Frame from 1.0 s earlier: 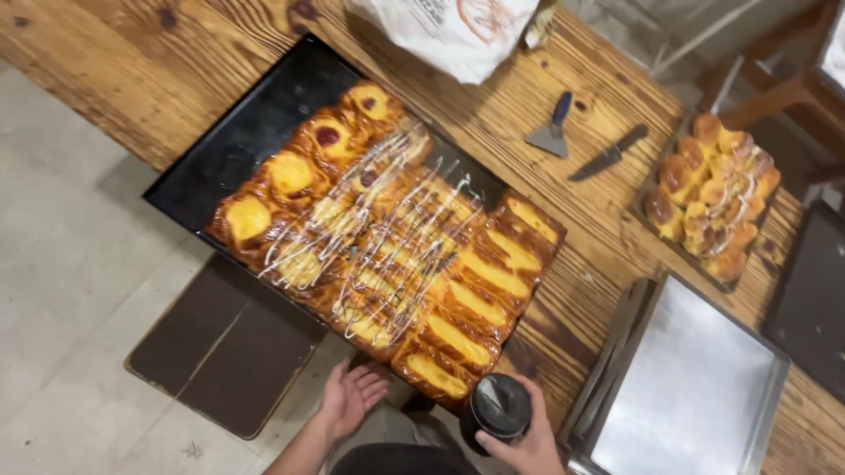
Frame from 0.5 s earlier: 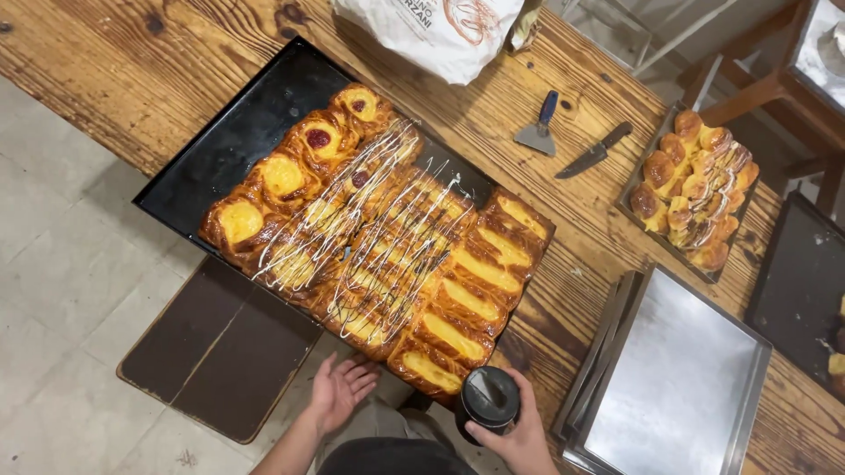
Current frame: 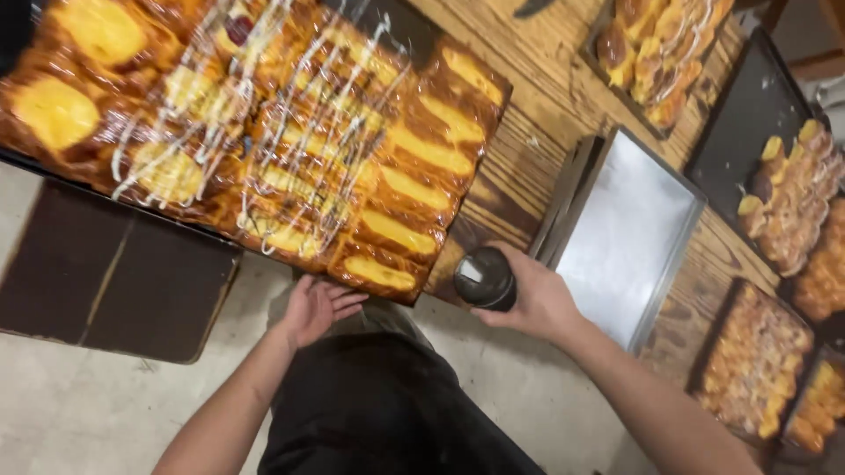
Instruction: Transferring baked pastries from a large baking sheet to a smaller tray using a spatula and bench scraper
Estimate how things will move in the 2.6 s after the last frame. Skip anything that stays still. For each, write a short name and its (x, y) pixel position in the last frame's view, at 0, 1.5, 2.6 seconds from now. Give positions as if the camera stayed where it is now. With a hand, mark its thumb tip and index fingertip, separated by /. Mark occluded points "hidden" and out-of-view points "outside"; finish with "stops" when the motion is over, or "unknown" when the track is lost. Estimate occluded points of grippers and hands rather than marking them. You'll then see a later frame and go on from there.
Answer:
black squeeze bottle: (485, 278) (550, 184) (465, 133)
left hand: (314, 273)/(345, 282) (361, 281)/(400, 291) (280, 261)/(318, 273)
right hand: (473, 318)/(489, 244) (522, 227)/(547, 155) (446, 180)/(467, 111)

